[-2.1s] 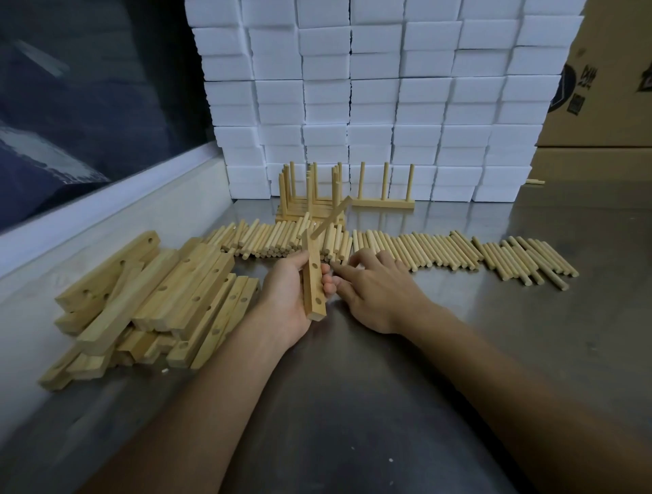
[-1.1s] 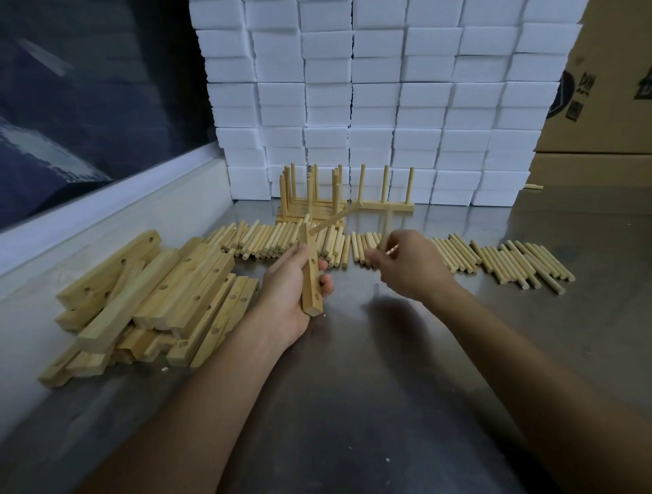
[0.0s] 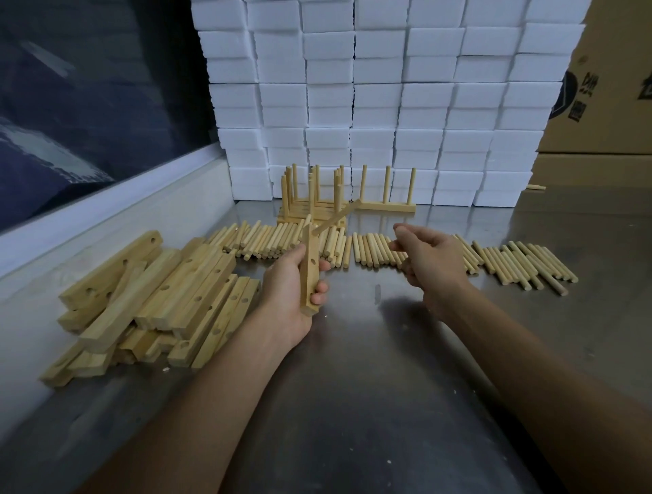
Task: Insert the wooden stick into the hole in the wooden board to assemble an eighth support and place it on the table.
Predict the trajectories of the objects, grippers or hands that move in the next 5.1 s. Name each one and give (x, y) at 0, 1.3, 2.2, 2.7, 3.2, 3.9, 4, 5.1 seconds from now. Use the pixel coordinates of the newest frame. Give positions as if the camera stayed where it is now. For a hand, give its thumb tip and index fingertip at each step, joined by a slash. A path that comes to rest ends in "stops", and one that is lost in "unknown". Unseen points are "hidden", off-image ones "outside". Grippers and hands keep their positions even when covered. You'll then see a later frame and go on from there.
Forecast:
wooden board with holes and a peg: (310, 269) (334, 260) (342, 257) (342, 258) (311, 266) (312, 266) (313, 266) (312, 260)
thin wooden stick: (405, 242) (363, 259) (367, 265) (366, 268) (332, 237) (332, 235) (335, 235) (328, 229)
left hand: (307, 248)/(324, 252) (327, 254)/(344, 253) (334, 255)/(342, 244) (332, 256)/(335, 242) (304, 254)/(318, 255) (307, 253)/(325, 259) (307, 252)/(324, 258) (313, 255)/(323, 258)
right hand: (401, 230)/(395, 225) (349, 256)/(346, 255) (348, 254)/(357, 277) (351, 252)/(350, 272) (402, 237)/(399, 249) (336, 278)/(335, 257) (336, 280)/(336, 265) (382, 254)/(371, 260)

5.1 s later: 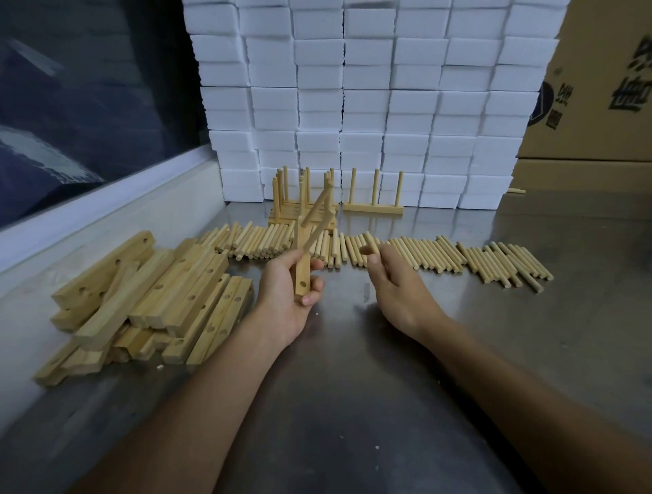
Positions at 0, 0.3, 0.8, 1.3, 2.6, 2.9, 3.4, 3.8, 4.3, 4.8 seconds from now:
wooden board with holes and a peg: (303, 260) (303, 259) (313, 258) (311, 258) (326, 249) (325, 249) (316, 247) (325, 248) (320, 255) (312, 256)
thin wooden stick: (319, 229) (323, 230) (326, 228) (331, 229) (355, 246) (357, 245) (348, 240) (351, 246) (354, 243) (342, 234)
thin wooden stick: (372, 245) (381, 254) (375, 276) (345, 287) (353, 284) hidden hidden hidden (352, 279) (359, 264)
left hand: (304, 254)/(314, 257) (313, 257)/(317, 247) (311, 252)/(323, 261) (306, 253)/(318, 237) (323, 258)/(316, 236) (324, 257)/(314, 240) (316, 256)/(311, 237) (323, 255)/(319, 237) (317, 255)/(331, 257) (312, 252)/(329, 256)
right hand: (370, 253)/(360, 259) (377, 260)/(368, 234) (356, 265)/(356, 267) (325, 287)/(319, 279) (331, 292)/(327, 283) (332, 287)/(330, 288) (324, 283)/(319, 275) (334, 281)/(334, 287) (330, 278)/(348, 275) (374, 250)/(380, 250)

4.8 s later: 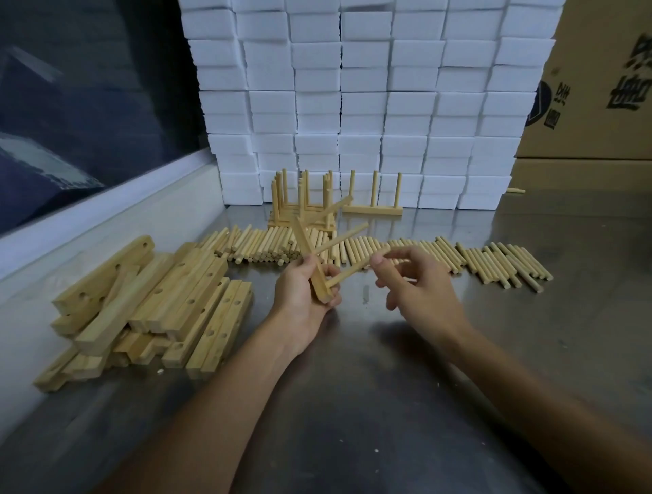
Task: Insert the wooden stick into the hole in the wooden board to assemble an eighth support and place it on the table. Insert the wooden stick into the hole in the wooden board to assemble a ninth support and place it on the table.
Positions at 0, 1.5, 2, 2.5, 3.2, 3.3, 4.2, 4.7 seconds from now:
wooden board with holes and a peg: (311, 259) (389, 213) (373, 213) stops
thin wooden stick: (341, 237) (397, 186) (377, 191) stops
thin wooden stick: (358, 267) (426, 186) (401, 191) stops
left hand: (311, 255)/(329, 259) (306, 264)/(310, 260) (309, 264)/(314, 263) (311, 265)/(317, 265) (314, 270)/(307, 257) (289, 279)/(277, 259) (272, 289)/(268, 267) (259, 276)/(253, 275)
right hand: (373, 253)/(379, 252) (430, 213)/(424, 217) (409, 214)/(405, 215) (411, 217)/(411, 208) (418, 212)/(411, 208) (423, 213)/(415, 209) (420, 237)/(416, 229) (421, 238)/(417, 229)

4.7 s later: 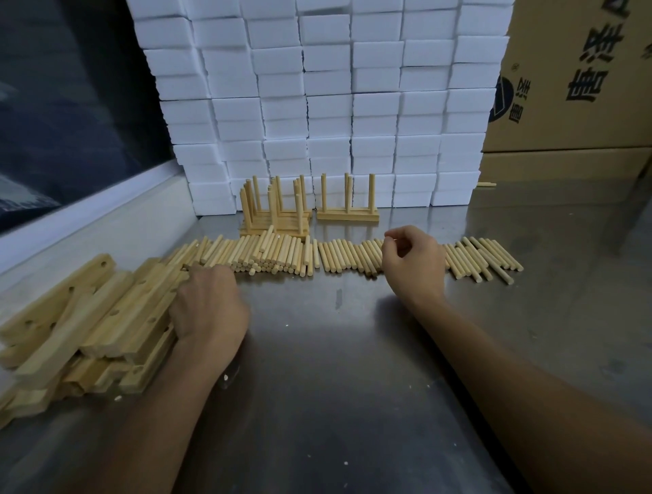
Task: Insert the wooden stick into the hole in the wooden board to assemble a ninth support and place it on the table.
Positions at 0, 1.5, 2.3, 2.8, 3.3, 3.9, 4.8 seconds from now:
wooden board with three holes: (192, 338) (284, 296) (277, 300) (276, 293) (271, 300) (268, 302) (282, 298)
thin wooden stick: hidden hidden (387, 261) (382, 250) (327, 282) (322, 274) (317, 253)
left hand: (227, 288)/(221, 287) (283, 267)/(279, 252) (286, 271)/(283, 259) (296, 267)/(293, 267) (303, 279)/(297, 270) (297, 278)/(295, 266) (297, 268)/(308, 255)
right hand: (391, 237)/(387, 229) (386, 253)/(387, 251) (367, 267)/(377, 280) (391, 261)/(390, 263) (333, 289)/(334, 279) (347, 270)/(342, 269) (332, 253)/(326, 246)

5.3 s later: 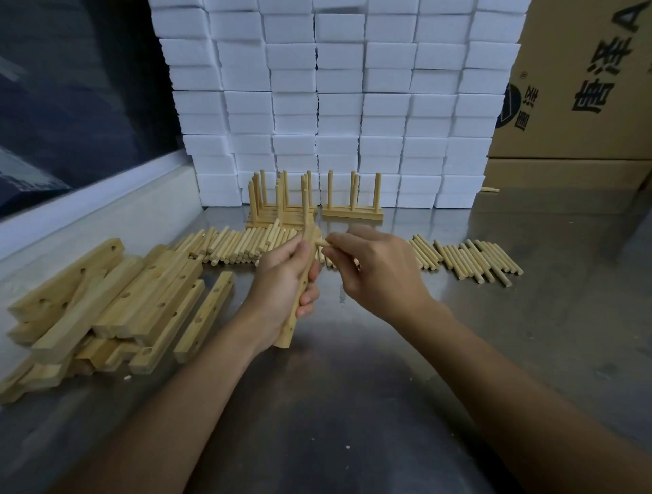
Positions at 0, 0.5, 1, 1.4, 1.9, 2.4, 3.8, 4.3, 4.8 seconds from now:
wooden board with three holes: (298, 287) (297, 290) (293, 286) (292, 288) (285, 283) (282, 284) (279, 282) (280, 281) (275, 275)
thin wooden stick: (338, 247) (341, 256) (338, 261) (338, 258) (327, 241) (322, 237) (319, 235) (319, 234) (308, 225)
thin wooden stick: hidden hidden hidden hidden hidden (388, 260) (378, 234) (380, 235) (354, 258)
left hand: (308, 242)/(328, 242) (314, 251)/(315, 223) (310, 245)/(318, 226) (312, 249)/(316, 225) (286, 256)/(298, 266) (282, 254)/(300, 269) (281, 252)/(299, 268) (280, 252)/(298, 268) (273, 248)/(296, 261)
right hand: (328, 243)/(334, 250) (334, 250)/(328, 266) (326, 248)/(326, 264) (325, 245)/(318, 265) (371, 228)/(355, 256) (366, 264)/(378, 264) (383, 242)/(385, 244) (378, 251)/(363, 246) (332, 255)/(329, 258)

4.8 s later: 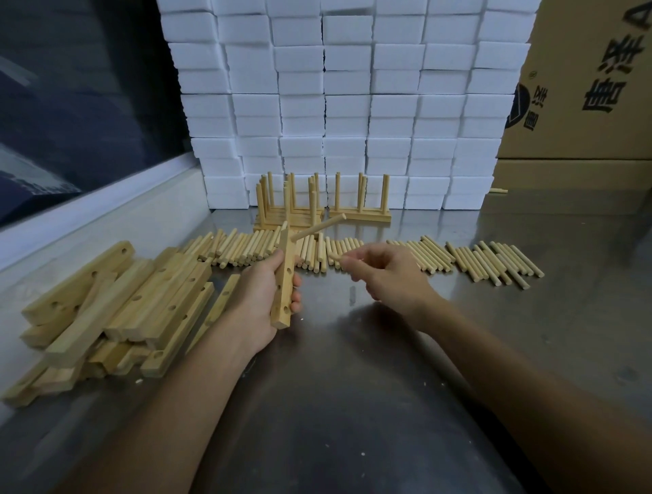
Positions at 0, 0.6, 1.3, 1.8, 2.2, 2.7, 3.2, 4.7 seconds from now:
wooden board with three holes: (284, 278) (297, 279) (307, 284) (310, 284) (310, 281) (288, 268) (286, 265) (287, 260)
thin wooden stick: (318, 227) (337, 229) (351, 248) (353, 251) (352, 249) (319, 224) (318, 222) (301, 201)
thin wooden stick: (365, 261) (330, 276) (337, 284) (340, 285) (340, 283) (323, 252) (321, 251) (299, 234)
left hand: (282, 250)/(306, 263) (295, 250)/(319, 263) (306, 256)/(321, 277) (306, 255)/(320, 283) (314, 258)/(324, 279) (285, 248)/(303, 268) (285, 247)/(304, 267) (293, 258)/(297, 256)
right hand: (342, 257)/(339, 260) (312, 273)/(314, 277) (321, 279)/(329, 292) (321, 281)/(330, 292) (321, 279)/(326, 295) (346, 257)/(354, 269) (349, 270)/(360, 246) (364, 253)/(365, 254)

